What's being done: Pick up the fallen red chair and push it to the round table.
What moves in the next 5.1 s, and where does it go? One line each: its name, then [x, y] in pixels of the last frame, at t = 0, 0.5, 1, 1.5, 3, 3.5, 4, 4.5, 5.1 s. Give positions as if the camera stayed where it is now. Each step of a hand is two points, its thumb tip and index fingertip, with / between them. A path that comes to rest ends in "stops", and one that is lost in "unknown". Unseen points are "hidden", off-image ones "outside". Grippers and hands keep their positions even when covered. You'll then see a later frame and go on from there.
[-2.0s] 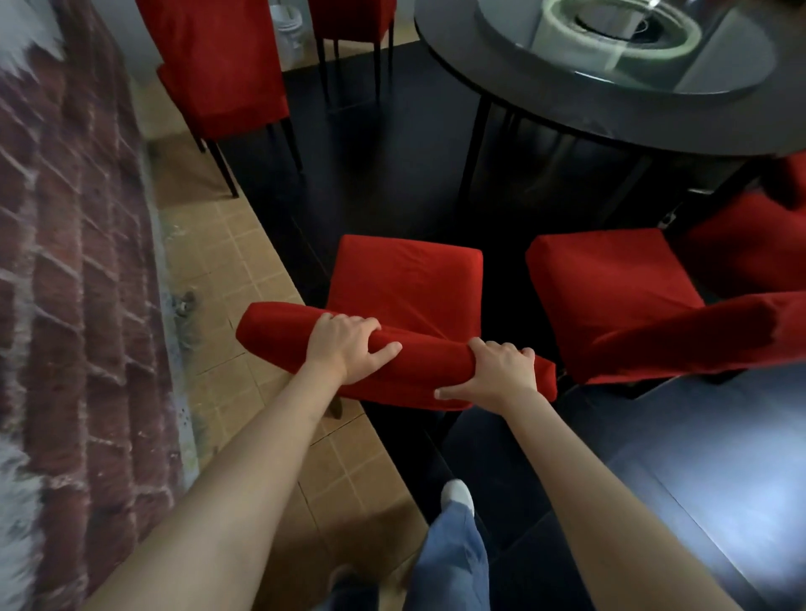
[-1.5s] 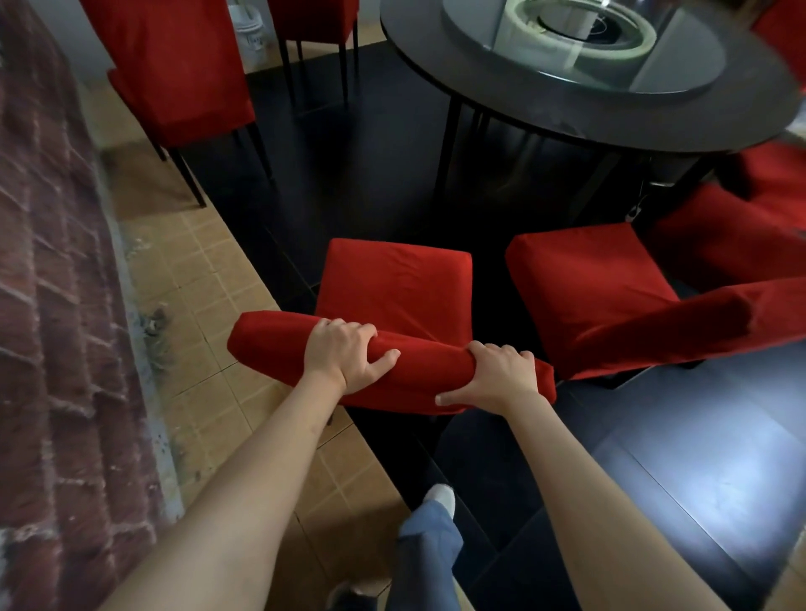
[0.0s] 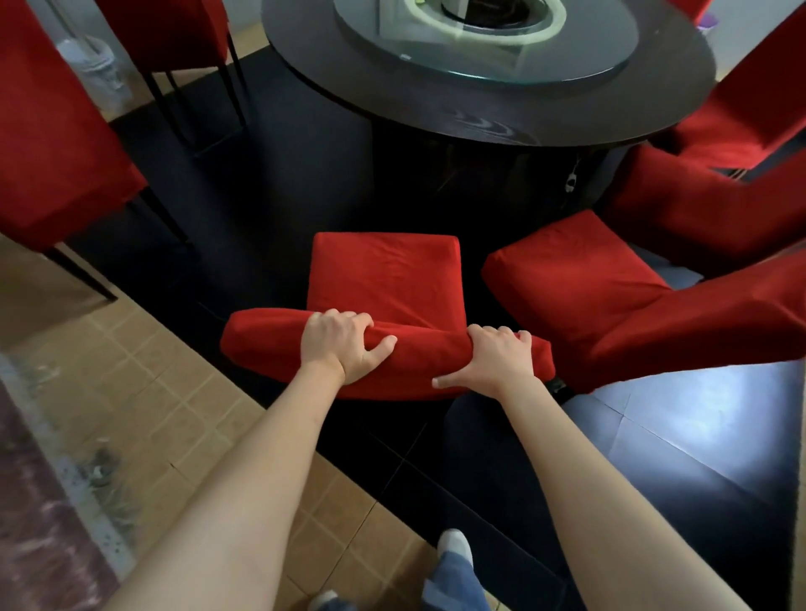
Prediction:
red fabric-covered chair: [387, 325] [371, 317] [375, 278] [381, 259] [40, 39] stops
red fabric-covered chair: [57, 157] [57, 157] [57, 157] [57, 157] [57, 157] [57, 157] [57, 157] [68, 165] [67, 172]
left hand: [392, 331]/[365, 323] [371, 321]/[350, 314] [372, 273]/[353, 270] [375, 250]/[354, 252] outside outside outside outside outside
right hand: [429, 380]/[467, 347] [403, 371]/[445, 340] [401, 325]/[444, 296] [403, 301]/[442, 274] [111, 192]/[121, 124] [25, 121]/[31, 65] outside outside outside

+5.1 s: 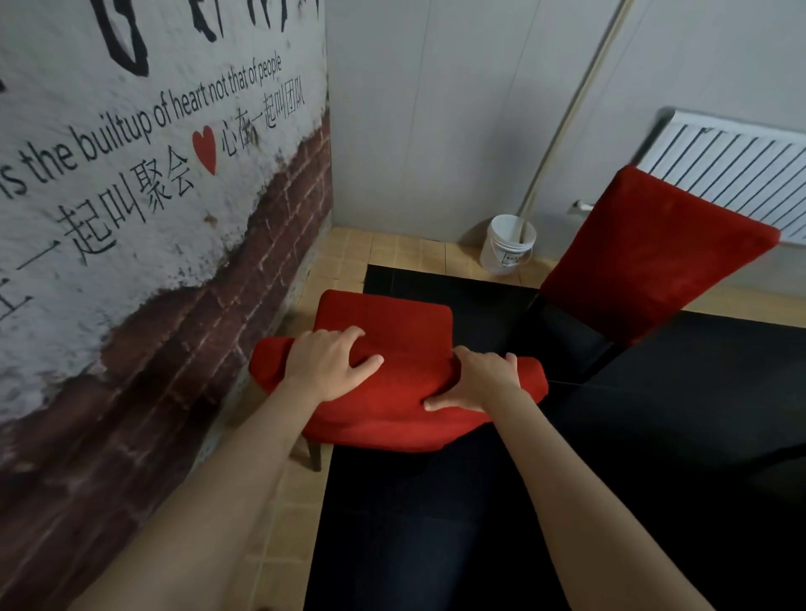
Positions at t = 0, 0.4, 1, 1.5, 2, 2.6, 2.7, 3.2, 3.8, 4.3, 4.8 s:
red fabric-covered chair: [395, 378] [399, 391] [400, 414] [397, 421] [393, 422] [410, 412] [415, 409] [453, 392] [458, 393] [457, 407] [470, 412]
left hand: [380, 351]/[359, 328] [369, 375]/[351, 354] [317, 417]/[304, 394] [299, 438]/[289, 419] [296, 412]/[286, 399] [344, 361]/[333, 356] [357, 353]/[345, 348] [423, 314]/[405, 318] [436, 312]/[424, 311] [393, 320]/[393, 322] [418, 302]/[420, 307]
right hand: [420, 405]/[449, 354] [401, 437]/[445, 397] [329, 506]/[396, 488] [313, 531]/[384, 515] [298, 508]/[374, 501] [362, 440]/[428, 425] [375, 429]/[440, 416] [436, 377]/[495, 373] [451, 369]/[497, 382] [391, 388]/[438, 418] [418, 370]/[459, 400]

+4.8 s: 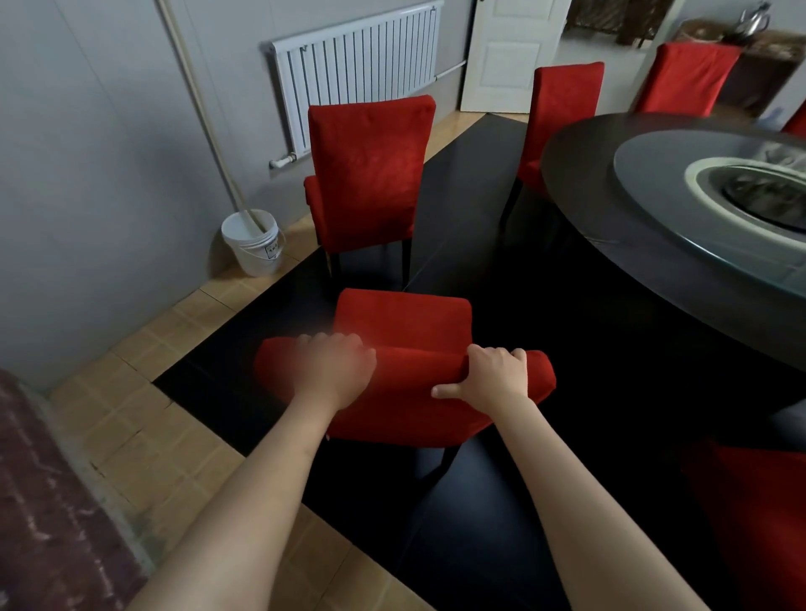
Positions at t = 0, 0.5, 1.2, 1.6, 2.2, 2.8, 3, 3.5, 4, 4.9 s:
red fabric-covered chair: [403, 375] [402, 357] [399, 365] [424, 342] [406, 345] [406, 343] [431, 332] [490, 311] [520, 305] [552, 379]
left hand: [370, 345]/[355, 348] [374, 323]/[357, 329] [375, 321]/[368, 322] [410, 301]/[400, 306] [394, 302]/[390, 306] [401, 298]/[400, 302] [424, 291]/[424, 296] [486, 269]/[480, 275] [513, 261]/[502, 267] [414, 209]/[408, 180]
right hand: [427, 388]/[470, 369] [426, 363]/[469, 349] [417, 380]/[468, 382] [449, 352]/[497, 351] [423, 361]/[473, 373] [418, 364]/[463, 382] [443, 355]/[488, 373] [503, 327]/[548, 343] [532, 315]/[577, 328] [466, 240]/[506, 210]

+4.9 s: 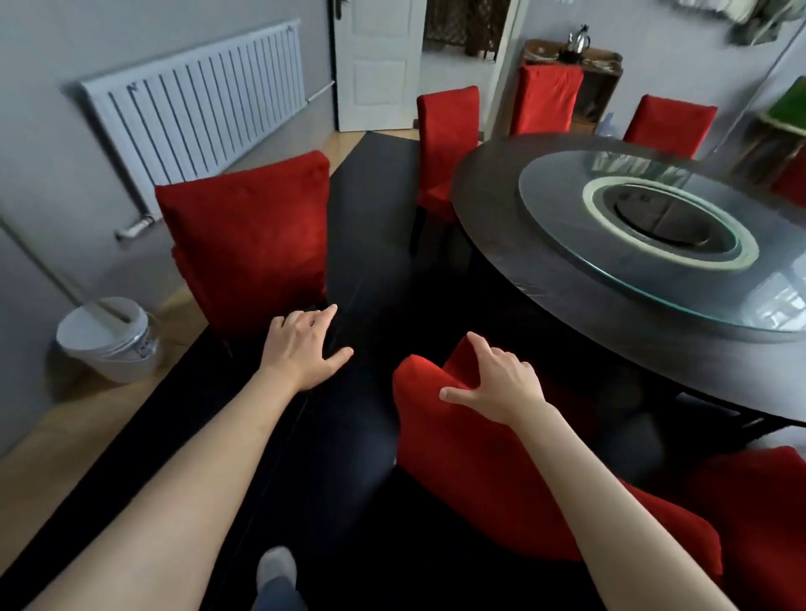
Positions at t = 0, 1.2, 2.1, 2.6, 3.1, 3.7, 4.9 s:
red fabric-covered chair: [252, 246] [252, 246] [269, 250] [269, 264] [265, 272] [253, 285] [230, 302]
left hand: [350, 344]/[329, 300] [237, 176]/[217, 157] [238, 183]/[225, 185] [220, 197]/[214, 202] [210, 204]/[205, 212] [173, 220]/[170, 233] [134, 220]/[146, 230]
right hand: [436, 390]/[470, 328] [274, 183]/[284, 146] [270, 190]/[291, 181] [251, 207]/[287, 206] [240, 217]/[280, 218] [193, 242]/[244, 249] [135, 269]/[185, 271]

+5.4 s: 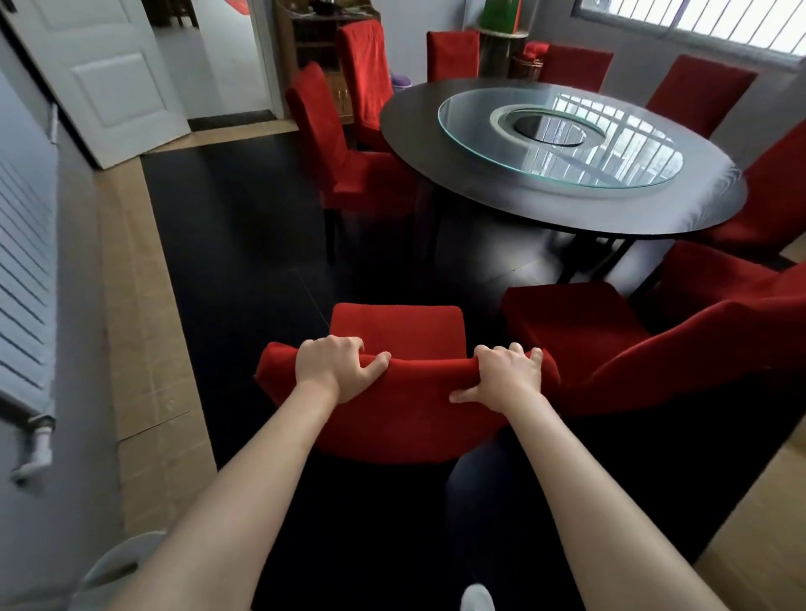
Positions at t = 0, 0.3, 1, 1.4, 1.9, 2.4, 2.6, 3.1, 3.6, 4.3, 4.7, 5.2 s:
red fabric-covered chair: [403, 391] [404, 373] [422, 295] [421, 265] [402, 234] [392, 223] [387, 221] [357, 210] [345, 203] [330, 199] [326, 186] [320, 179]
left hand: [386, 350]/[356, 349] [391, 331]/[360, 338] [411, 261]/[385, 274] [409, 235]/[386, 246] [394, 207]/[376, 216] [384, 197]/[369, 207] [381, 195]/[365, 203] [353, 185]/[341, 194] [339, 178]/[331, 186] [329, 179]/[320, 181] [319, 158]/[317, 168] [312, 146]/[315, 157]
right hand: [445, 395]/[479, 366] [446, 376]/[478, 348] [456, 302]/[481, 282] [450, 272]/[475, 256] [429, 243]/[456, 230] [417, 233]/[446, 222] [412, 231]/[442, 220] [377, 224]/[411, 217] [362, 218]/[395, 212] [352, 216]/[384, 211] [337, 201]/[370, 200] [327, 191]/[361, 194]

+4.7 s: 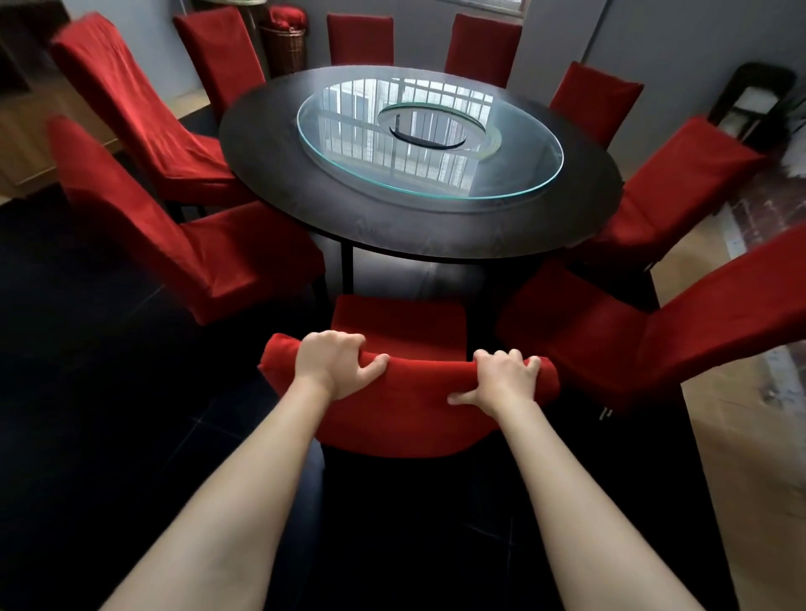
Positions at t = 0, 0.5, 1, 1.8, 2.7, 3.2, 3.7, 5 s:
red fabric-covered chair: [649, 334] [649, 334] [649, 334] [649, 334] [649, 334] [649, 334] [649, 334] [664, 314]
red fabric-covered chair: [405, 384] [386, 379] [383, 376] [379, 372] [461, 348] stops
left hand: [386, 354]/[353, 356] [348, 335]/[322, 333] [340, 330]/[315, 330] [337, 330]/[318, 333] [625, 370]/[595, 337] [804, 358]/[773, 320] outside outside/[805, 247]
right hand: [444, 398]/[478, 367] [405, 387]/[449, 359] [393, 383]/[440, 357] [390, 382]/[435, 349] [703, 449]/[750, 383] outside outside outside

